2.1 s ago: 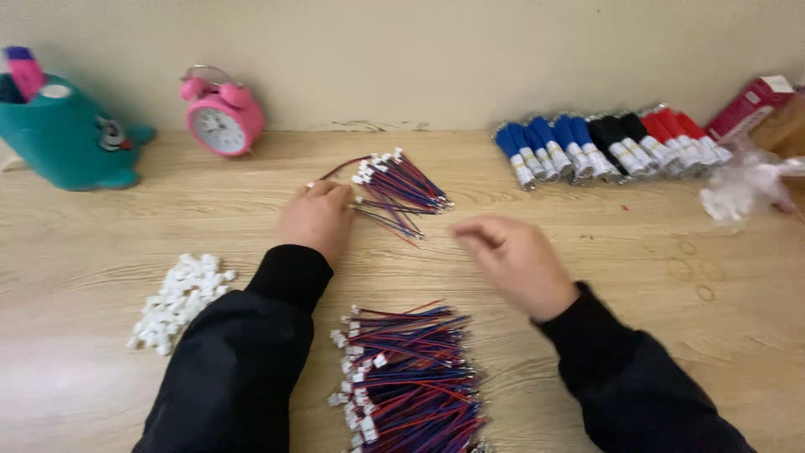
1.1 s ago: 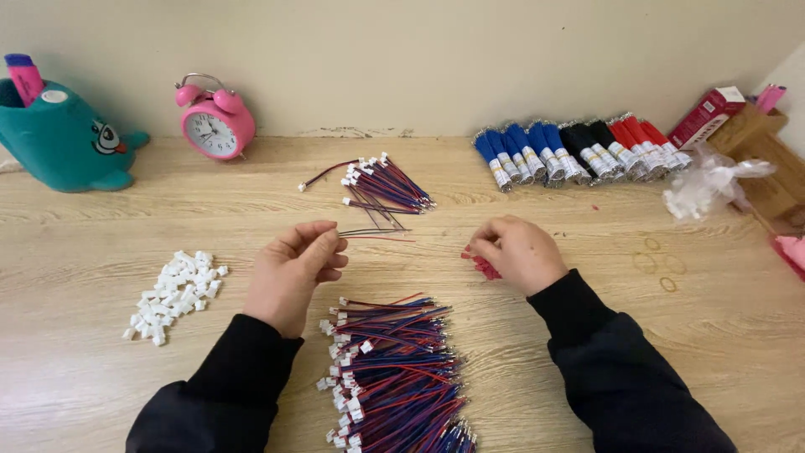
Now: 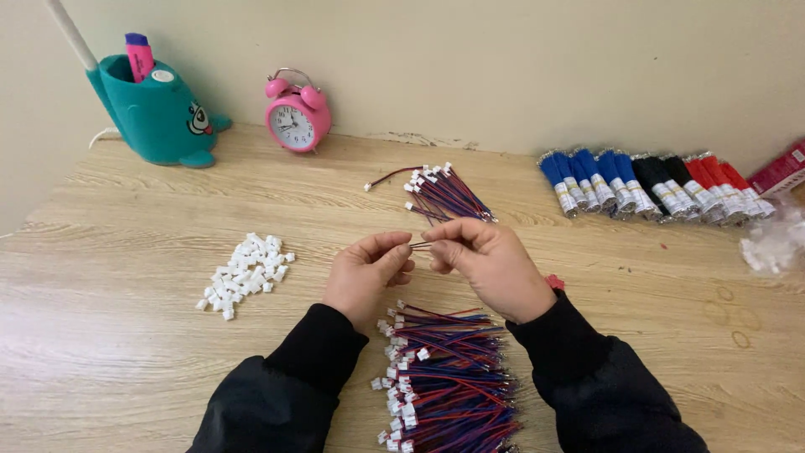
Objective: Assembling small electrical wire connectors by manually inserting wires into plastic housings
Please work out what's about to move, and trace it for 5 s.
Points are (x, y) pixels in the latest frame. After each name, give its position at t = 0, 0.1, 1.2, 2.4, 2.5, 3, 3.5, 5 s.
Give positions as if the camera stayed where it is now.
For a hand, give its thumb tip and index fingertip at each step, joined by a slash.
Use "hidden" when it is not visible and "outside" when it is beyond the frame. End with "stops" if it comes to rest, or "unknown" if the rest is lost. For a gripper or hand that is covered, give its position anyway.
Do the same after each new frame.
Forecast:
wire lead with white connector: (428, 244) (429, 244) (440, 256) stops
right hand: (434, 246)/(429, 236) (434, 247)/(431, 237) (428, 261)/(416, 240) (425, 259)/(424, 250) (423, 259)/(422, 252) (430, 264)/(425, 258) (421, 262)/(419, 243) (435, 266)/(428, 259)

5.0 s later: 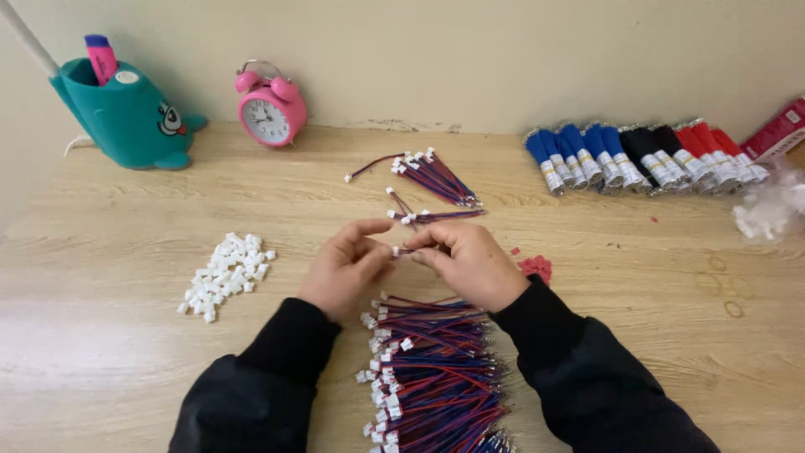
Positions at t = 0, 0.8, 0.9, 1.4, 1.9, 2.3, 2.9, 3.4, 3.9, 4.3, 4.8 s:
wire lead with white connector: (424, 249) (425, 301) (425, 301) (425, 301) (425, 301) hidden hidden hidden hidden hidden hidden
wire lead with white connector: (407, 211) (416, 221) (416, 215) (379, 190) (435, 238) (409, 244) (417, 249) (420, 254) (424, 261) stops
small red plastic clip: hidden hidden hidden hidden hidden hidden (411, 250) (397, 255) (399, 261) stops
left hand: (391, 249)/(390, 226) (383, 208)/(386, 205) (378, 202)/(378, 197) (346, 192)/(349, 185) (399, 250)/(399, 244) (389, 244)/(391, 240) (391, 248)/(392, 238) (389, 251)/(388, 230) (392, 255)/(390, 229) (390, 256)/(387, 228) (400, 269)/(400, 230)
right hand: (414, 256)/(407, 249) (541, 250)/(535, 247) (539, 252)/(533, 248) (521, 249)/(522, 254) (509, 234)/(505, 228) (417, 263)/(415, 249) (407, 263)/(407, 242) (398, 259)/(399, 251) (398, 264)/(394, 252) (400, 262)/(395, 253) (397, 269)/(393, 260)

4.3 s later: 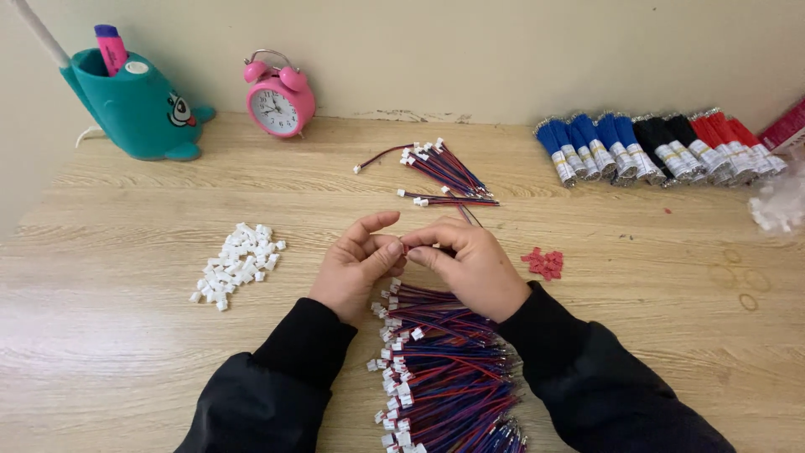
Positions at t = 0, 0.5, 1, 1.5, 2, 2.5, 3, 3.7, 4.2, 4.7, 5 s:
wire lead with white connector: (433, 248) (433, 252) (433, 267) (436, 288) (436, 288) (436, 288) (436, 288) (436, 288) (436, 288) hidden hidden
wire lead with white connector: (458, 201) (458, 201) (458, 201) (459, 201) (449, 161) (419, 222) (425, 229) (426, 230) (421, 222) (413, 239) (414, 240)
small red plastic clip: (406, 249) (404, 254) (414, 266) hidden hidden hidden hidden hidden hidden hidden hidden
left hand: (397, 244)/(394, 217) (407, 257)/(407, 218) (394, 240)/(397, 215) (422, 202)/(418, 197) (419, 193)/(409, 184) (403, 250)/(394, 234) (394, 239)/(398, 233) stops
right hand: (408, 251)/(402, 241) (404, 258)/(400, 248) (419, 270)/(413, 263) (543, 228)/(537, 225) (521, 258)/(527, 257) (523, 229)/(523, 226) (512, 246)/(517, 243) (508, 236)/(507, 231) (513, 221)/(509, 202) (419, 238)/(406, 234) (415, 237)/(410, 230)

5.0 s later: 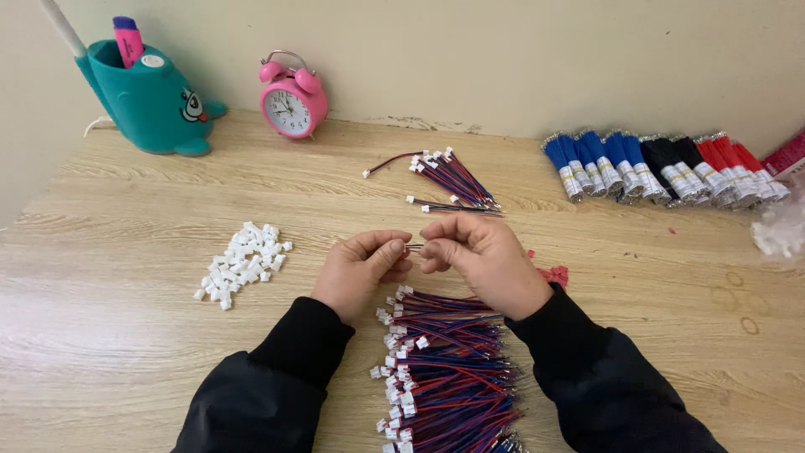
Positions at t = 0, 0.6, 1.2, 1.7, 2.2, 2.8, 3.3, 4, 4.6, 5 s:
wire lead with white connector: (424, 247) (427, 248) (440, 253) (440, 258) (438, 256) (437, 255) (439, 258) stops
left hand: (400, 244)/(406, 238) (402, 245)/(402, 233) (407, 251)/(405, 231) (409, 255)/(407, 229) (408, 254)/(403, 226) (403, 251)/(398, 218) (407, 258)/(402, 217) (405, 254)/(402, 215) (405, 254)/(403, 217) (409, 262)/(413, 227)
right hand: (426, 245)/(421, 237) (421, 247)/(417, 237) (412, 263)/(411, 234) (413, 265)/(410, 237) (416, 260)/(417, 247) (413, 259)/(412, 246) (413, 254)/(407, 250) (416, 252)/(408, 253) (411, 260)/(410, 255) (414, 262)/(413, 261)

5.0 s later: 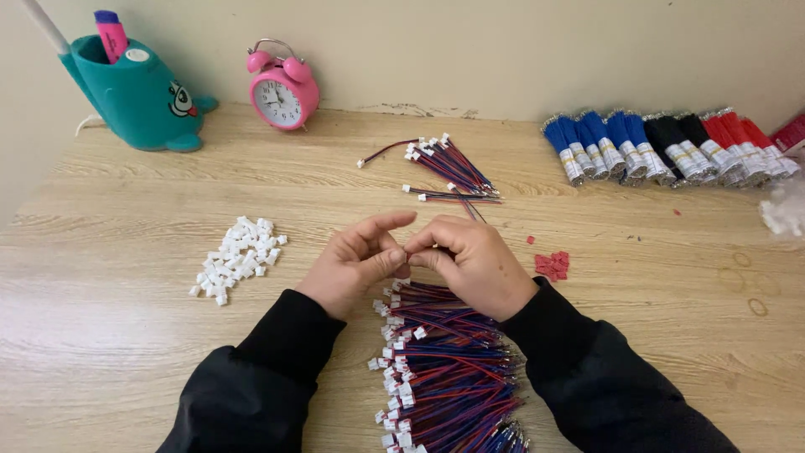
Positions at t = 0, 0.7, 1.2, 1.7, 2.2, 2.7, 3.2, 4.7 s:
wire lead with white connector: (459, 198) (459, 198) (459, 198) (464, 194) (462, 194) (449, 196) (436, 238) (448, 256)
left hand: (404, 252)/(408, 216) (398, 253)/(403, 227) (394, 235)/(401, 219) (430, 198)/(430, 182) (419, 194)/(419, 187) (404, 206)/(400, 196) (411, 236)/(414, 221) (426, 243)/(429, 238)
right hand: (409, 252)/(407, 251) (476, 227)/(467, 223) (530, 239)/(531, 231) (525, 228)/(530, 224) (531, 203)/(523, 188) (501, 206)/(501, 195) (448, 243)/(445, 231) (442, 236)/(427, 228)

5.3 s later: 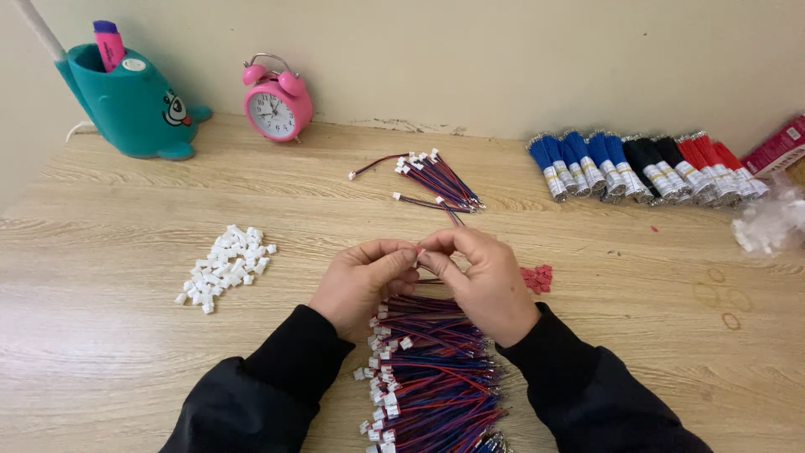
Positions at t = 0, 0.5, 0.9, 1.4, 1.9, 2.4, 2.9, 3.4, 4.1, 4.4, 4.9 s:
wire lead with white connector: (454, 218) (454, 218) (454, 218) (454, 218) (454, 218) (454, 218) (454, 218) (460, 221) (420, 249) stops
small red plastic clip: (419, 253) (419, 255) (418, 252) (419, 257) (419, 259) (415, 257) (415, 270) hidden hidden hidden hidden
left hand: (413, 254)/(415, 251) (417, 260)/(419, 255) (415, 260)/(420, 254) (407, 249)/(406, 236) (412, 254)/(409, 236) (408, 256)/(407, 233) (410, 273)/(414, 239) (404, 271)/(409, 254) (390, 241)/(389, 223) (389, 249)/(391, 242) (389, 246)/(390, 239)
right hand: (421, 254)/(416, 245) (421, 255)/(416, 246) (423, 258)/(418, 243) (420, 262)/(417, 251) (419, 263)/(417, 255) (418, 257)/(409, 248) (416, 274)/(412, 265) (465, 231)/(460, 231) (443, 257)/(451, 254) (541, 229)/(539, 221) (548, 264)/(530, 256)

